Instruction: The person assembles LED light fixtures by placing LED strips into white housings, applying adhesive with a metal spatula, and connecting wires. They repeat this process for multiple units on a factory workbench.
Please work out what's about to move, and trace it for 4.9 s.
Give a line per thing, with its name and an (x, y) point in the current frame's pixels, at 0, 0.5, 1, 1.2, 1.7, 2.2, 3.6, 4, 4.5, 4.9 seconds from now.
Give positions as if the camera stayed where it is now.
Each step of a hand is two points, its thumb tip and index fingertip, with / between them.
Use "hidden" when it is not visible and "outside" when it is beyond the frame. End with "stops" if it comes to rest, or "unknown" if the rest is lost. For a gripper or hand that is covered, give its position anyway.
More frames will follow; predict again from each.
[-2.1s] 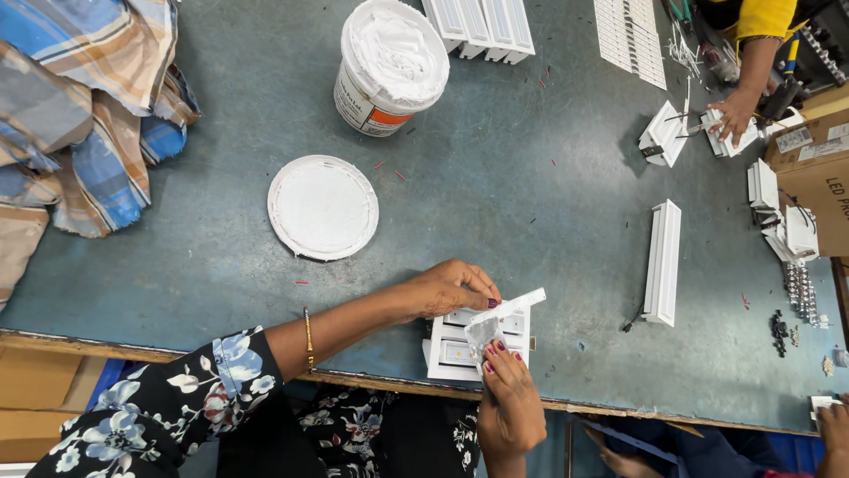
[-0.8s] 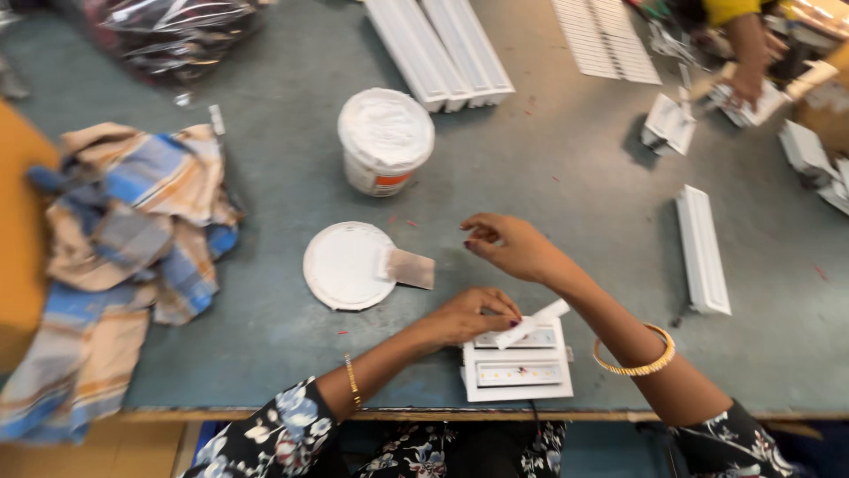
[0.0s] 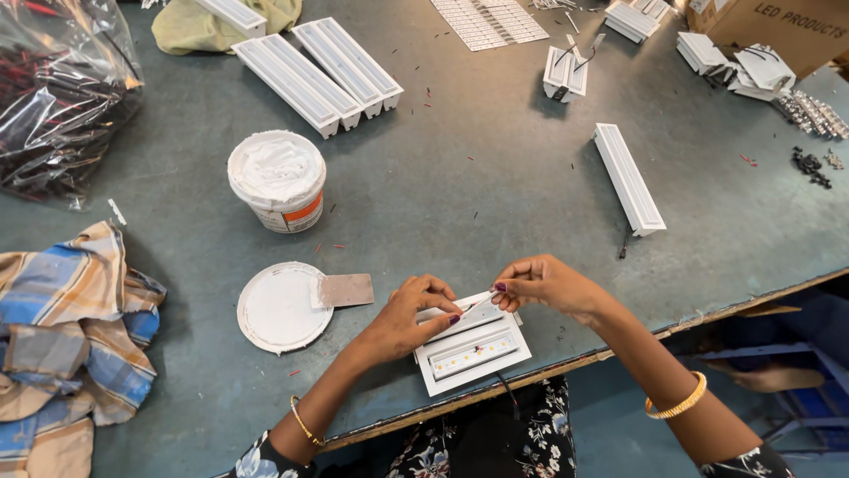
white LED strip: (475, 304) (475, 308) (459, 308) (459, 307) (456, 305) (457, 311) (456, 316) stops
left hand: (454, 322)/(456, 321) (457, 336)/(453, 325) (441, 327)/(443, 313) (440, 327)/(444, 310) (433, 325)/(441, 305) (438, 331)/(441, 311) (428, 330)/(439, 325) (427, 330)/(440, 327) (434, 328)/(451, 318) (432, 330)/(447, 321)
right hand: (502, 284)/(495, 294) (507, 296)/(496, 290) (494, 310)/(491, 294) (493, 310)/(491, 293) (489, 306)/(488, 290) (491, 311)/(487, 297) (478, 310)/(481, 297) (478, 312)/(484, 300) (474, 315)/(483, 294) (468, 317)/(471, 291)

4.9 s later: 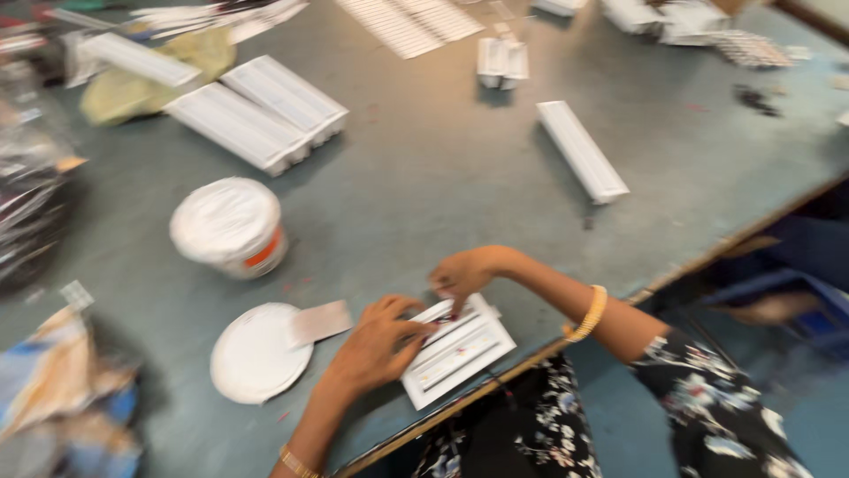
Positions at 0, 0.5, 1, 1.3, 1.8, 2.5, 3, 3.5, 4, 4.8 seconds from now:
white double-channel light housing: (455, 351) (455, 351) (455, 351) (454, 346) (491, 377) (521, 404) (500, 386) (468, 351) (473, 357) (471, 351)
white LED strip: (442, 327) (423, 332) (424, 335) (437, 324) (471, 351) (496, 371) (482, 357) (454, 328) (460, 336) (455, 327)
left hand: (420, 344)/(433, 332) (421, 351)/(428, 324) (419, 348)/(429, 325) (424, 346)/(432, 326) (443, 380)/(458, 355) (467, 414)/(486, 383) (451, 388)/(475, 364) (435, 354)/(452, 337) (442, 361)/(455, 346) (445, 332)/(433, 298)
right hand: (457, 322)/(454, 296) (427, 321)/(428, 315) (434, 318)/(432, 307) (465, 276)/(463, 276) (493, 318)/(471, 317) (506, 351)/(479, 347) (495, 341)/(480, 335) (468, 318)/(461, 309) (470, 319)/(456, 318) (467, 319)/(456, 314)

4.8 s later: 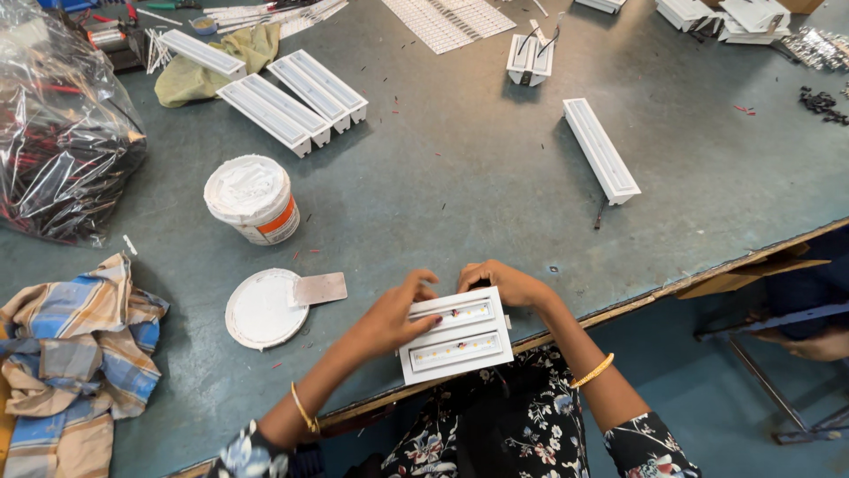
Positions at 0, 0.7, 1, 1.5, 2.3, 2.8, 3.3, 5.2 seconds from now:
white double-channel light housing: (455, 335) (454, 336) (456, 353) (461, 365) (484, 369) (502, 402) (706, 238) hidden
white LED strip: (452, 315) (453, 315) (453, 332) (455, 341) (478, 342) (497, 370) hidden hidden
left hand: (440, 318)/(435, 285) (444, 322)/(444, 312) (443, 341)/(444, 325) (441, 351)/(446, 332) (461, 355)/(473, 331) (482, 430)/(509, 365) (384, 358)/(382, 334) unknown
right hand: (467, 310)/(458, 304) (466, 307)/(456, 303) (469, 319)/(464, 314) (490, 292)/(478, 290) (535, 362)/(517, 342) (566, 392)/(538, 367) (767, 279)/(748, 268) (516, 105)/(516, 75)

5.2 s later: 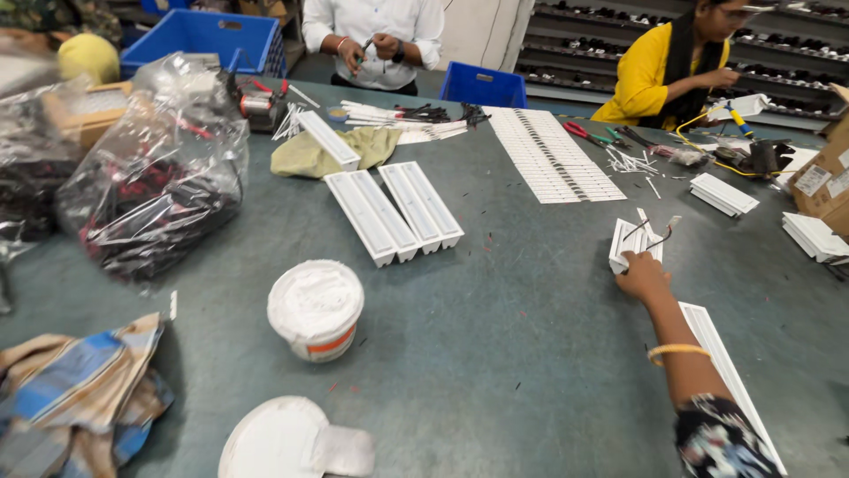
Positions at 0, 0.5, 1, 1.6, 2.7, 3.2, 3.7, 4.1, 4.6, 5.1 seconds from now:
white double-channel light housing: (635, 248) (579, 393) outside outside outside outside outside outside outside outside
white LED strip: hidden (578, 327) (503, 419) (500, 449) (498, 463) (496, 469) outside outside outside outside
blue and tan plaid cloth: (80, 405) (80, 405) (80, 405) (80, 405) (78, 393) (99, 388) outside stops
right hand: (610, 274)/(617, 244) (548, 462)/(565, 410) outside outside outside outside outside outside outside outside

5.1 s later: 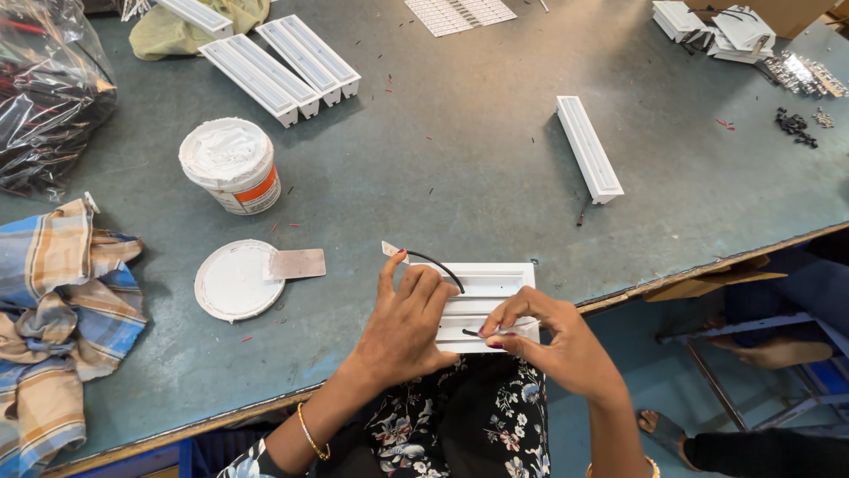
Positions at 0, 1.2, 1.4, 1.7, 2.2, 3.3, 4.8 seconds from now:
white double-channel light housing: (478, 307) (473, 334) (472, 335) (468, 335) (467, 332) (463, 332) (453, 321)
white LED strip: (511, 329) (483, 423) (491, 447) (499, 401) (494, 332) (511, 329) (468, 335)
left hand: (454, 350)/(450, 292) (454, 377)/(452, 316) (450, 375)/(450, 318) (446, 375)/(446, 316) (446, 374)/(445, 314) (444, 370)/(442, 313) (448, 365)/(440, 305)
right hand: (495, 342)/(504, 332) (511, 384)/(475, 395) (500, 399)/(462, 419) (494, 414)/(464, 412) (500, 360)/(458, 342) (525, 347)/(501, 340) (481, 343)/(489, 336)

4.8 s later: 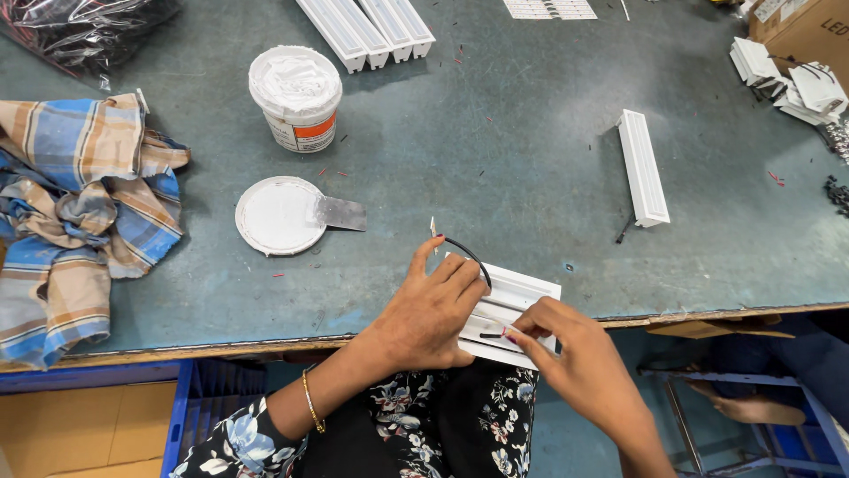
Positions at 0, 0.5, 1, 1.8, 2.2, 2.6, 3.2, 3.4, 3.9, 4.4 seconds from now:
metal spatula: (338, 214) (338, 214) (338, 214) (338, 214) (338, 214) (338, 214) (359, 228) (357, 223) (339, 74) (324, 86)
white double-channel light housing: (499, 312) (489, 313) (499, 308) (467, 284) stops
white LED strip: (508, 329) (498, 331) (492, 338) (469, 303) (487, 309) (496, 306) (502, 309) (502, 304) (512, 311) (516, 313)
left hand: (469, 353)/(477, 293) (465, 353)/(470, 295) (474, 357)/(480, 295) (467, 321)/(459, 286) (469, 317)/(465, 302) (477, 314)/(477, 297) (488, 318)/(485, 308) (494, 311)/(487, 309) (494, 314)/(496, 306) (500, 316)/(503, 307)
right hand: (511, 339)/(518, 334) (499, 341)/(502, 329) (499, 348)/(499, 337) (485, 314)/(481, 307) (494, 320)/(514, 291) (506, 303)/(536, 255) (372, 239)/(372, 207) (380, 227)/(386, 213) (365, 69)/(361, 59) (343, 81)/(329, 81)

